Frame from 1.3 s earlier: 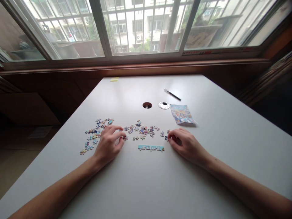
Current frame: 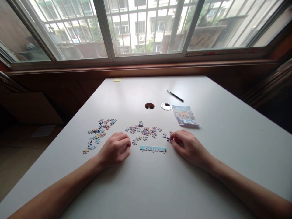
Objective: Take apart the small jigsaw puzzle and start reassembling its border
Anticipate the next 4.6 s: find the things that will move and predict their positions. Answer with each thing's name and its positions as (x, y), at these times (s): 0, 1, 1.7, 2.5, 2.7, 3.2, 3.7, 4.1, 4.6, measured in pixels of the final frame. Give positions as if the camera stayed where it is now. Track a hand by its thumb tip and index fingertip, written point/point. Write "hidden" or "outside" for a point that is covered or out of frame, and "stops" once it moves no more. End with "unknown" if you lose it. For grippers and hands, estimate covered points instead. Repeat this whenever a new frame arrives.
small blue and purple jigsaw piece: (127, 130) (123, 137) (127, 143) (129, 156) (131, 157) (137, 159) (143, 162) (142, 157) (143, 156)
left hand: (127, 147)/(129, 150) (126, 138)/(126, 136) (124, 144)/(126, 142) (128, 157)/(132, 156) (131, 164)/(137, 167) (134, 163)/(139, 167) (137, 163)/(143, 166) (136, 160)/(142, 164) (139, 156)/(143, 159)
right hand: (173, 140)/(172, 143) (175, 140)/(173, 142) (174, 143)/(170, 144) (172, 146)/(168, 146) (162, 156)/(154, 153) (155, 162)/(144, 152) (155, 162)/(144, 152) (155, 162)/(144, 149) (155, 162)/(145, 152)

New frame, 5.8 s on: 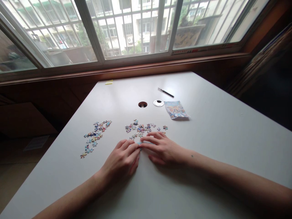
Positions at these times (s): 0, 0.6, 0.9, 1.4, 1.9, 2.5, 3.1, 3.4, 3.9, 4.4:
left hand: (138, 155)/(143, 151) (139, 158)/(143, 154) (139, 159)/(145, 153) (138, 160)/(146, 153) (139, 162)/(146, 154) (140, 162)/(146, 157) (134, 153)/(139, 150) (135, 154)/(139, 152) stops

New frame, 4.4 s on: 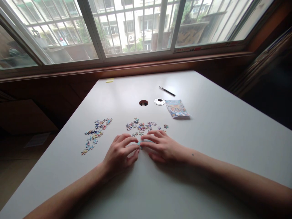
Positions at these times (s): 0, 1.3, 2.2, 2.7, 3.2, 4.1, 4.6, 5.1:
light blue jigsaw border strip: (140, 142) (140, 142) (140, 142) (151, 144) (149, 144) stops
left hand: (137, 150)/(140, 148) (136, 150)/(140, 149) (136, 154)/(141, 152) (137, 155)/(143, 150) (136, 153)/(141, 150) (127, 142)/(131, 142) (131, 138)/(130, 136) (135, 129)/(137, 130)
right hand: (151, 153)/(141, 146) (151, 150)/(143, 145) (152, 150)/(143, 147) (152, 148)/(145, 143) (160, 142)/(157, 143) (157, 147)/(151, 145) (157, 146)/(156, 145) (157, 140)/(163, 142)

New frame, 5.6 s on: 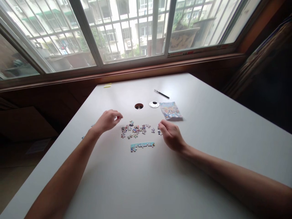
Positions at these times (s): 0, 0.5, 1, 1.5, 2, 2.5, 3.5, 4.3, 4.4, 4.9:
small pastel jigsaw piece: (129, 128) (129, 128) (129, 127) (127, 157) (129, 161) (133, 154) stops
left hand: (123, 119)/(125, 121) (130, 129)/(131, 130) (129, 129)/(131, 129) (123, 155)/(125, 157) (125, 161)/(128, 161) (130, 156)/(133, 154) (131, 156)/(135, 156) (129, 158)/(135, 157) (129, 158)/(135, 157) (128, 157)/(134, 155)

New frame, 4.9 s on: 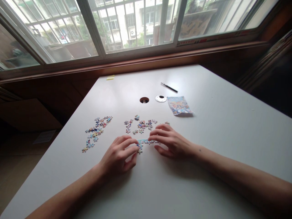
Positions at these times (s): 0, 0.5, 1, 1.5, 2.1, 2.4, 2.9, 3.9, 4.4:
left hand: (134, 153)/(140, 151) (135, 155)/(141, 153) (136, 155)/(141, 151) (135, 156)/(143, 152) (131, 151)/(138, 149) (135, 153)/(139, 146) (135, 150)/(139, 149) (134, 152)/(140, 148) (132, 150)/(133, 154)
right hand: (157, 146)/(150, 142) (157, 149)/(144, 144) (156, 150)/(144, 144) (156, 151)/(144, 144) (157, 145)/(148, 138) (161, 132)/(158, 131) (155, 142)/(152, 143) (161, 132)/(158, 133) (164, 128)/(165, 128)

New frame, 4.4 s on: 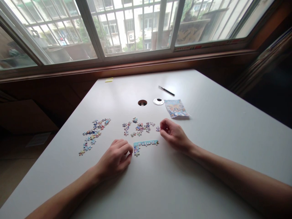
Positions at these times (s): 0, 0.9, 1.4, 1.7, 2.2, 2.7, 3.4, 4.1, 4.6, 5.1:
right hand: (162, 131)/(163, 130) (162, 130)/(165, 132) (165, 124)/(170, 128) (167, 123)/(171, 126) (168, 123)/(171, 126) (158, 130)/(160, 128) (164, 132)/(159, 130) (162, 131)/(163, 131) (159, 128)/(156, 126) (159, 128)/(157, 128)

